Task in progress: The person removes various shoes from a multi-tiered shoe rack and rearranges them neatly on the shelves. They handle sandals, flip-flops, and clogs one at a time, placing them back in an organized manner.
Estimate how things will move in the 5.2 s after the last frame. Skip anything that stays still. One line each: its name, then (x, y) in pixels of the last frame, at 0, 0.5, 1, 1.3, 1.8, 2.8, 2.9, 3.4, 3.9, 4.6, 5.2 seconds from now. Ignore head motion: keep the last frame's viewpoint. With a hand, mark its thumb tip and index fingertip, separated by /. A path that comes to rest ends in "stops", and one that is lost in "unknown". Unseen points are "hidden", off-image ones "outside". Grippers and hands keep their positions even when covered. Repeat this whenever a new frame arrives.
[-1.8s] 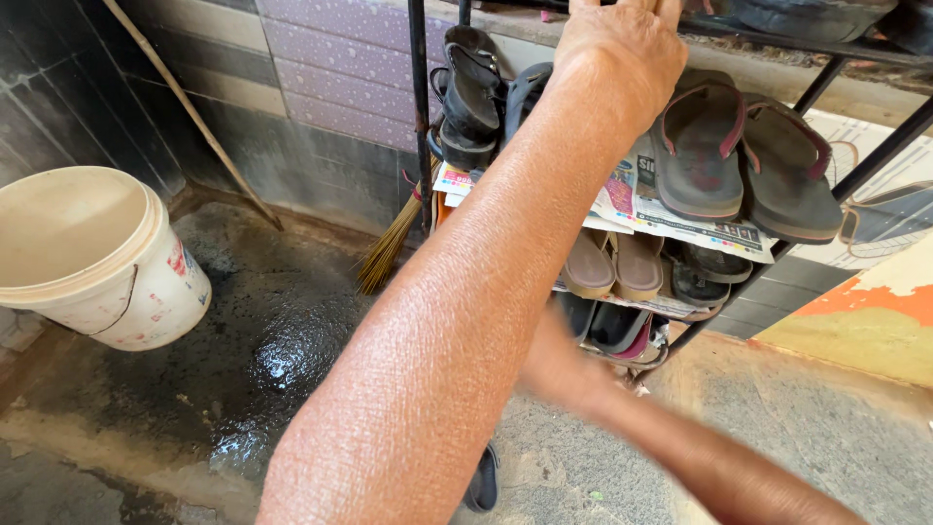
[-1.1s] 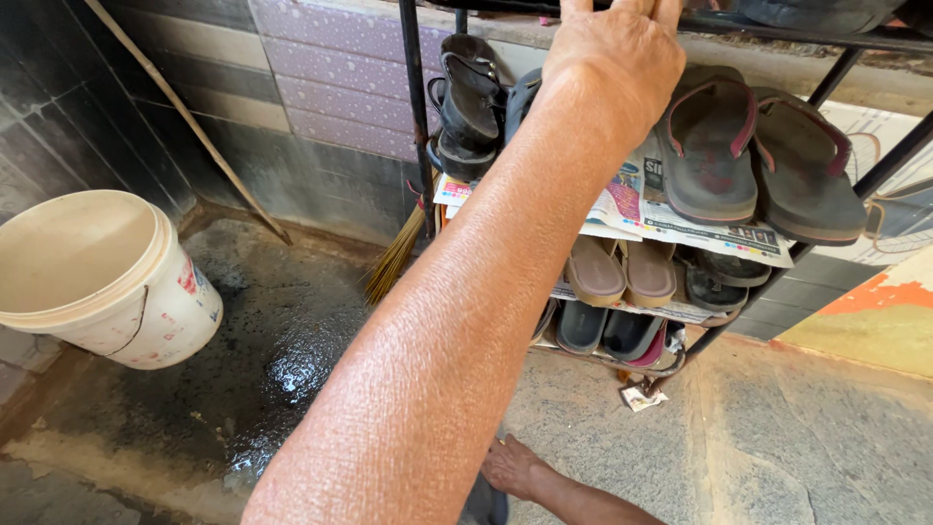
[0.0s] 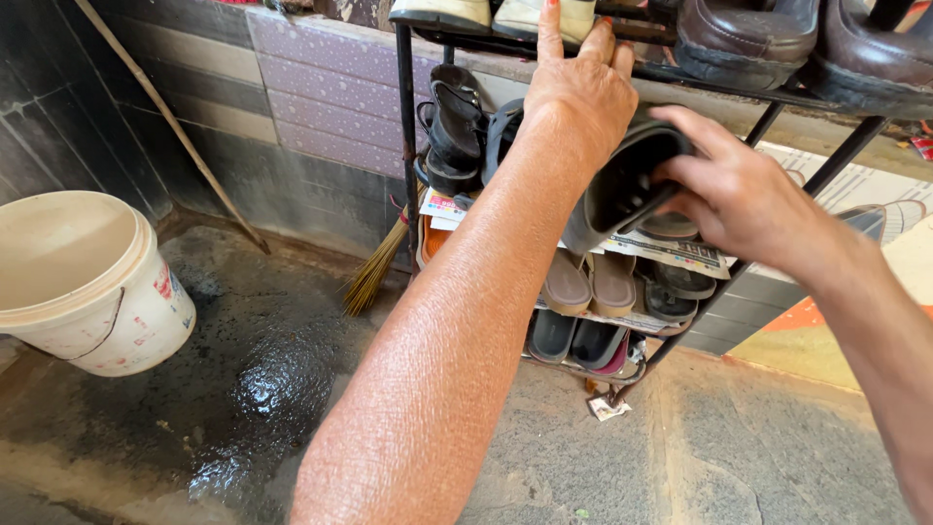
dark grey clog: (624, 182) (610, 173) (603, 186) (608, 181) (601, 178) stops
brown flip-flop: (566, 283) (566, 283) (566, 283) (566, 283) (566, 283) (566, 283) (566, 283) (564, 281) (570, 290) (587, 332) (739, 255)
left hand: (597, 116)/(614, 81) (595, 131)/(615, 77) (590, 124)/(618, 66) (589, 126)/(617, 74) (583, 124)/(617, 60) (592, 121)/(624, 57) (589, 123)/(621, 66) (593, 115)/(626, 46) (587, 119)/(621, 49) (585, 112)/(619, 46) (583, 107)/(610, 43)
right hand: (671, 208)/(662, 178) (640, 151)/(617, 141) (616, 128)/(625, 131) (638, 127)/(621, 114) (606, 228)/(606, 210) (600, 251)/(602, 242) (593, 251)/(599, 240) (584, 242)/(590, 231) (584, 247)/(592, 237) (615, 310)/(609, 301) (795, 240)/(796, 227)

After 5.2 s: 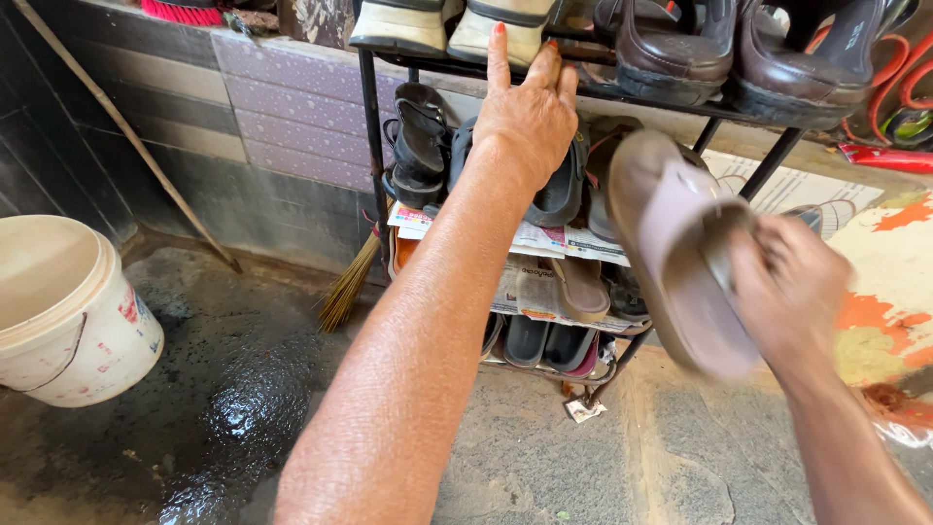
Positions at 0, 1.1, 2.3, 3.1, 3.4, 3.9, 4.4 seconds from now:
brown flip-flop: (685, 255) (632, 162) stops
brown flip-flop: (583, 287) (583, 287) (601, 355) (721, 175) (712, 149) (706, 154) (708, 167)
left hand: (542, 123)/(564, 64) (538, 129)/(565, 69) (534, 137)/(563, 83) (543, 128)/(567, 65) (529, 145)/(564, 81) (527, 145)/(559, 93) (539, 137)/(568, 90)
right hand: (740, 239)/(740, 228) (643, 239)/(655, 241) (648, 442)/(660, 386) (712, 212)/(737, 217) (713, 149)/(737, 187) (683, 173)/(726, 186) (505, 331)/(511, 307)

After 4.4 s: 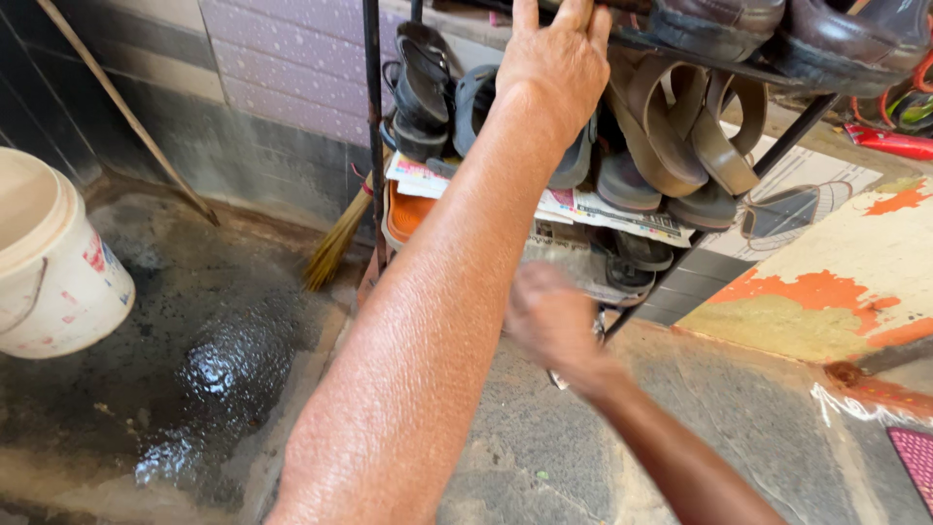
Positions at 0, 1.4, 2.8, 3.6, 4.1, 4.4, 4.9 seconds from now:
beige clog with orange insole: hidden (566, 259) (584, 266) stops
beige clog with orange insole: (408, 214) (408, 214) (416, 223) (503, 245) (519, 248) stops
left hand: (551, 99)/(585, 49) (557, 99)/(599, 24) (561, 98)/(603, 25) (556, 95)/(593, 23) stops
right hand: (502, 303)/(508, 279) (574, 287)/(576, 280) (395, 258)/(407, 246) (466, 254)/(518, 243) (473, 288)/(502, 245) (631, 198)/(678, 159) (793, 145)/(814, 130)

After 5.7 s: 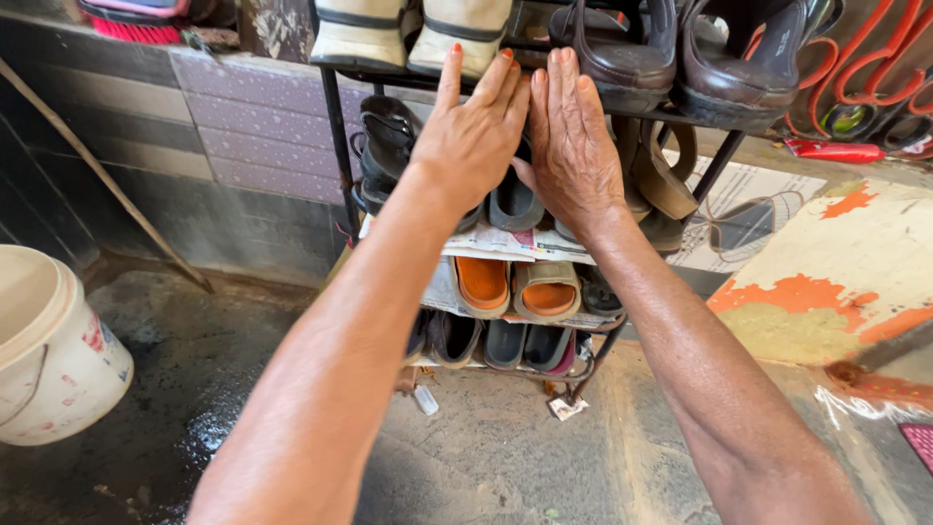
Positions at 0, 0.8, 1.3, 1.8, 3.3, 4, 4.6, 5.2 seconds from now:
black strapped sandal: (385, 146) (385, 146) (388, 134) (390, 144) (399, 271) (416, 271) stops
black strapped sandal: (373, 195) (373, 195) (373, 195) (373, 195) (373, 195) (389, 175) (399, 147) (329, 319)
left hand: (504, 126)/(525, 67) (421, 194)/(412, 159) (409, 159)/(367, 130) (377, 137)/(353, 129) (405, 280)/(381, 284) (397, 231)/(363, 185) (374, 229)/(376, 173) (272, 384)/(268, 357)
right hand: (519, 156)/(544, 70) (547, 143)/(539, 73) stops

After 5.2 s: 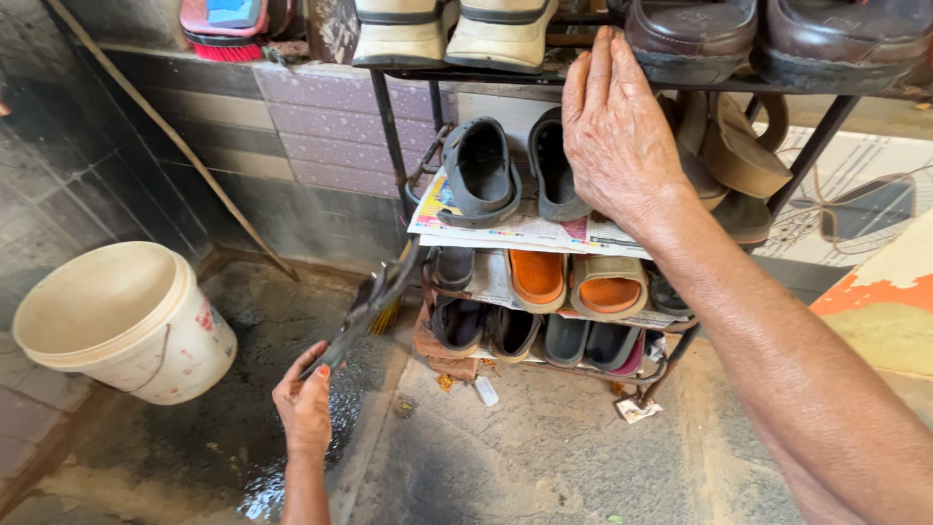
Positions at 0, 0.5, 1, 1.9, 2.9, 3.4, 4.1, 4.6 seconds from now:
dark grey clog: (554, 166) (554, 166) (554, 166) (554, 166) (554, 166) (554, 166) (572, 145) (563, 147)
dark grey clog: (480, 171) (480, 171) (480, 171) (480, 171) (447, 142) (437, 133) (401, 190) (401, 190)
black strapped sandal: (364, 309) (427, 277) (436, 263) hidden hidden hidden hidden (458, 271)
left hand: (323, 366)/(322, 341) (433, 303)/(406, 268) (455, 275)/(419, 246) (519, 122)/(545, 45) (534, 109)/(559, 51) (537, 120)/(550, 63) (529, 120)/(540, 72) (525, 120)/(548, 59)
right hand: (587, 126)/(590, 51) (582, 125)/(584, 50) (581, 127)/(584, 53) (580, 131)/(580, 57) (462, 224)/(465, 201) (409, 194)/(414, 178) (519, 206)/(529, 179) (520, 202)/(551, 198)

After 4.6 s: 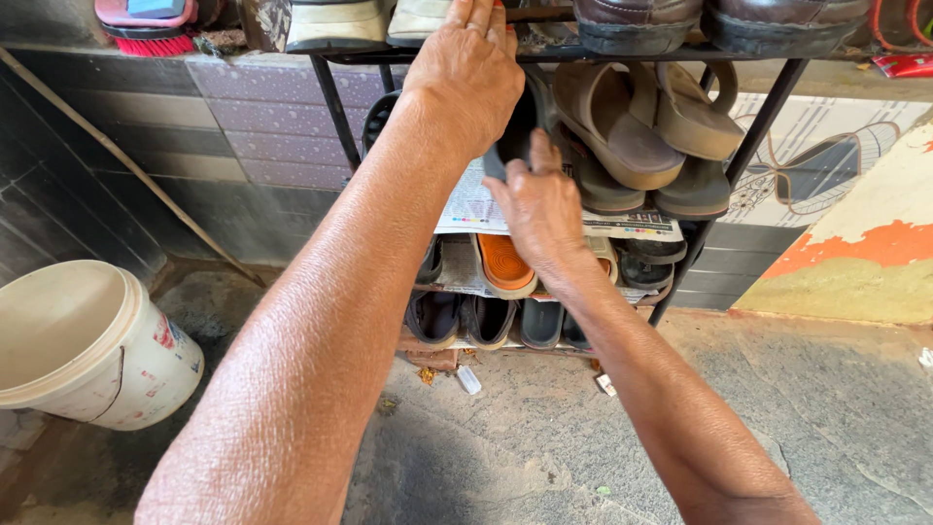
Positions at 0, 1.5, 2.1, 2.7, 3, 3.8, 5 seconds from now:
dark grey clog: (522, 124) (373, 100) (373, 117) stops
brown flip-flop: (615, 127) (615, 127) (596, 105) (494, 169) hidden hidden (469, 191)
brown flip-flop: (697, 111) (697, 111) (697, 111) (697, 111) (697, 111) (697, 111) (537, 110)
left hand: (481, 99)/(499, 33) (485, 105)/(504, 44) (495, 97)/(503, 48) (490, 110)/(498, 61) (490, 109)/(503, 46) stops
right hand: (486, 185)/(517, 178) (353, 170)/(366, 150) (588, 129)/(601, 130) (451, 106)/(470, 85) (404, 130)/(418, 110) (415, 161)/(426, 150) (512, 155)/(529, 126)

